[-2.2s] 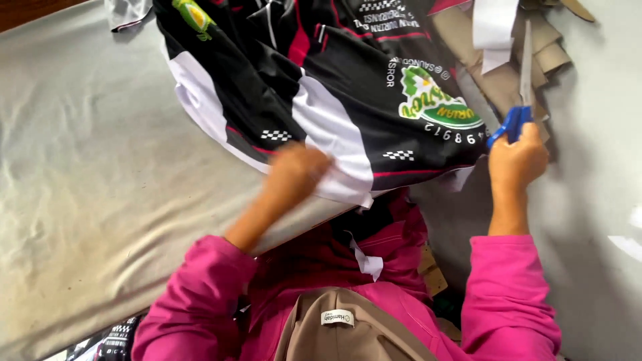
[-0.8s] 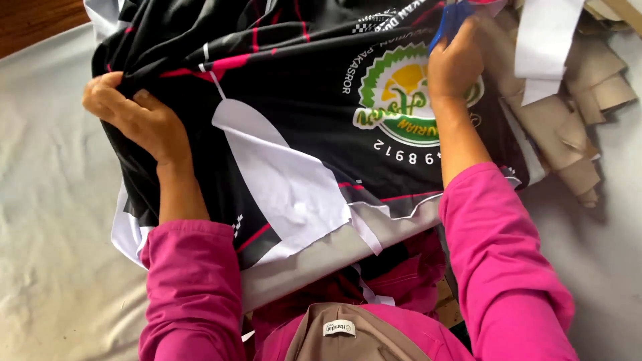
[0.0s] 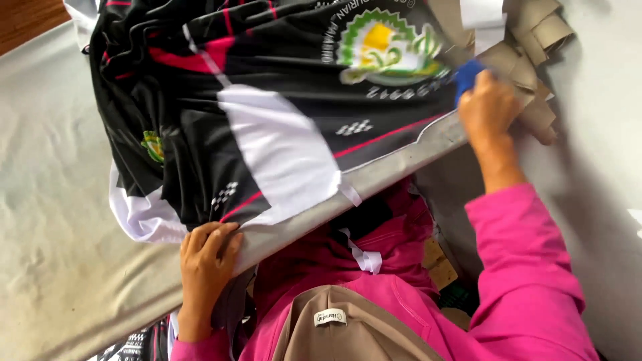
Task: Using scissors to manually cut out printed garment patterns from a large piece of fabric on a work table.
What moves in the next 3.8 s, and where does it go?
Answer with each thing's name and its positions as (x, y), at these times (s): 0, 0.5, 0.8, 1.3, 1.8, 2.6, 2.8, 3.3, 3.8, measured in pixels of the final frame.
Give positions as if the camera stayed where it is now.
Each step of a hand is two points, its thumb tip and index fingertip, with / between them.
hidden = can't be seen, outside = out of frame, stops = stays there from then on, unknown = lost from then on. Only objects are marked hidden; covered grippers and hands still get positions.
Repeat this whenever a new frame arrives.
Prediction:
blue-handled scissors: (458, 76) (341, 186) (372, 187) (402, 215) (433, 52) (432, 81) (432, 89) (432, 110) (388, 249)
black printed jersey fabric: (261, 90) (274, 99) (268, 95) (274, 117) (283, 100) (272, 98) (271, 104) (267, 104) (263, 106)
left hand: (237, 235)/(235, 226) (211, 241)/(191, 223) (190, 259)/(188, 254) (202, 266)/(190, 253) (201, 72)/(182, 58) (161, 66)/(152, 57) (162, 67)/(151, 61) (204, 93)/(187, 66) (328, 210)/(328, 178)
right hand: (475, 92)/(483, 87) (360, 212)/(365, 198) (378, 203)/(388, 208) (398, 243)/(400, 234) (421, 75)/(439, 84) outside unknown

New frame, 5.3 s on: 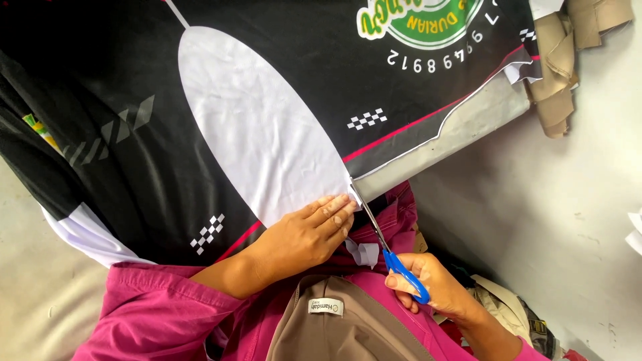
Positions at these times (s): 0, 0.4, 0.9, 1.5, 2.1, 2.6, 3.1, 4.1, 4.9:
blue-handled scissors: (382, 243) (375, 229) (374, 226) (366, 209) (368, 208) (361, 190) (362, 189) (352, 168) (351, 162)
black printed jersey fabric: (246, 80) (245, 81) (240, 81) (236, 78) (237, 77) (233, 73) (232, 75) (235, 73) (236, 70)
right hand: (384, 279)/(399, 289) (380, 273)/(391, 280) (375, 267)/(386, 274) (368, 249)/(378, 255) (369, 247)/(386, 253) (366, 226)/(372, 234) (366, 224)/(375, 234) (362, 202)/(366, 211) (358, 198)/(375, 207)

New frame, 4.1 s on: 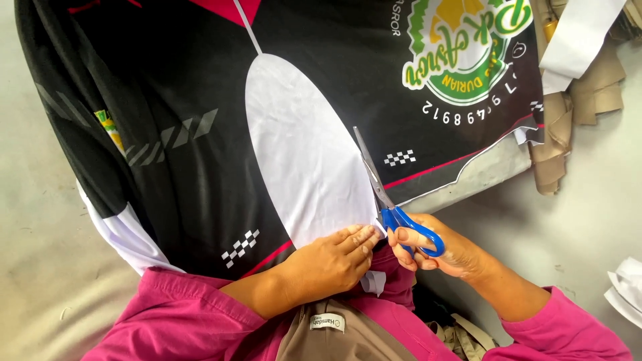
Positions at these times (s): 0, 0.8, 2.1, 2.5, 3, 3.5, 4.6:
blue-handled scissors: (385, 201) (384, 195) (381, 183) (379, 181) (376, 174) (374, 169) (375, 151)
black printed jersey fabric: (289, 98) (290, 96) (289, 92) (289, 93) (290, 93) (290, 92) (293, 84)
right hand: (394, 234)/(392, 242) (388, 229)/(402, 240) (386, 219)/(403, 226) (382, 214)/(400, 225) (380, 208)/(396, 217) (377, 201)/(391, 212) (382, 186)/(405, 187)

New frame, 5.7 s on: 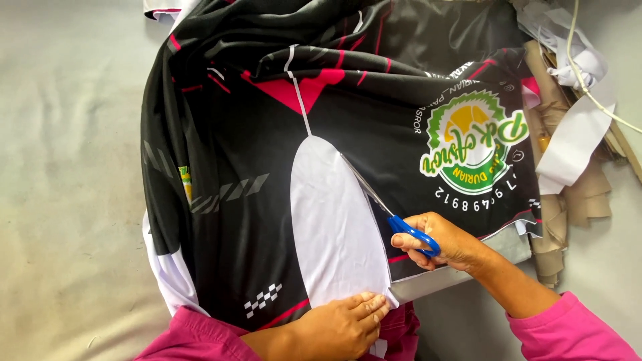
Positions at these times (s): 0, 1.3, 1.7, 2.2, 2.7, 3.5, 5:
blue-handled scissors: (388, 213) (385, 185) (382, 179) (383, 170) (384, 159) (413, 175) (406, 250)
black printed jersey fabric: (326, 150) (330, 150) (331, 148) (332, 148) (333, 149) (329, 146) (352, 149)
left hand: (372, 341)/(383, 321) (374, 336)/(378, 327) (372, 337)/(377, 328) (372, 336)/(390, 323) (372, 330)/(394, 314) (372, 341)/(379, 326) (324, 115)/(322, 102)
right hand: (391, 241)/(416, 244) (393, 216)/(410, 217) (394, 209)/(411, 207) (398, 199)/(418, 190) (400, 189)/(423, 177) (426, 211)/(444, 206) (411, 280)/(419, 281)

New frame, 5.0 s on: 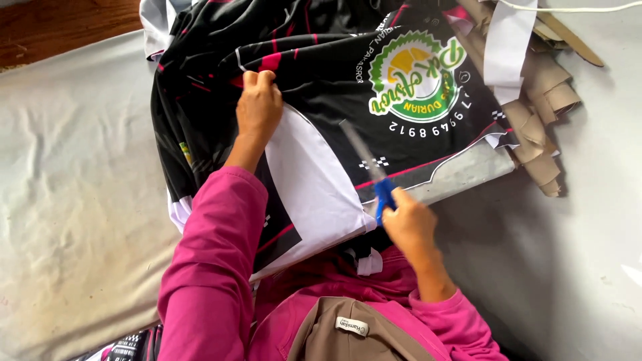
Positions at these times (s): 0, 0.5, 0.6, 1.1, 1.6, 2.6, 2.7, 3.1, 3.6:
blue-handled scissors: (377, 178) (442, 93) (454, 76) (429, 100) (390, 163) (396, 164) (394, 164) (399, 161) (347, 179)
black printed jersey fabric: (306, 105) (298, 77) (299, 67) (293, 64) (293, 84) stops
left hand: (275, 85)/(272, 77) (268, 60)/(266, 57) (275, 51)/(273, 49) (261, 72)/(263, 61) (210, 265)/(193, 237) (204, 267)/(191, 248) (204, 267)/(191, 249) (205, 266)/(185, 248) (198, 253)/(180, 241)
right hand: (386, 201)/(396, 201) (451, 123)/(463, 115) (462, 104)/(474, 97) (421, 125)/(439, 120) (377, 177)/(394, 180) (380, 179)/(395, 184) (380, 179)/(394, 184) (381, 178)/(396, 183) (370, 204)/(374, 188)

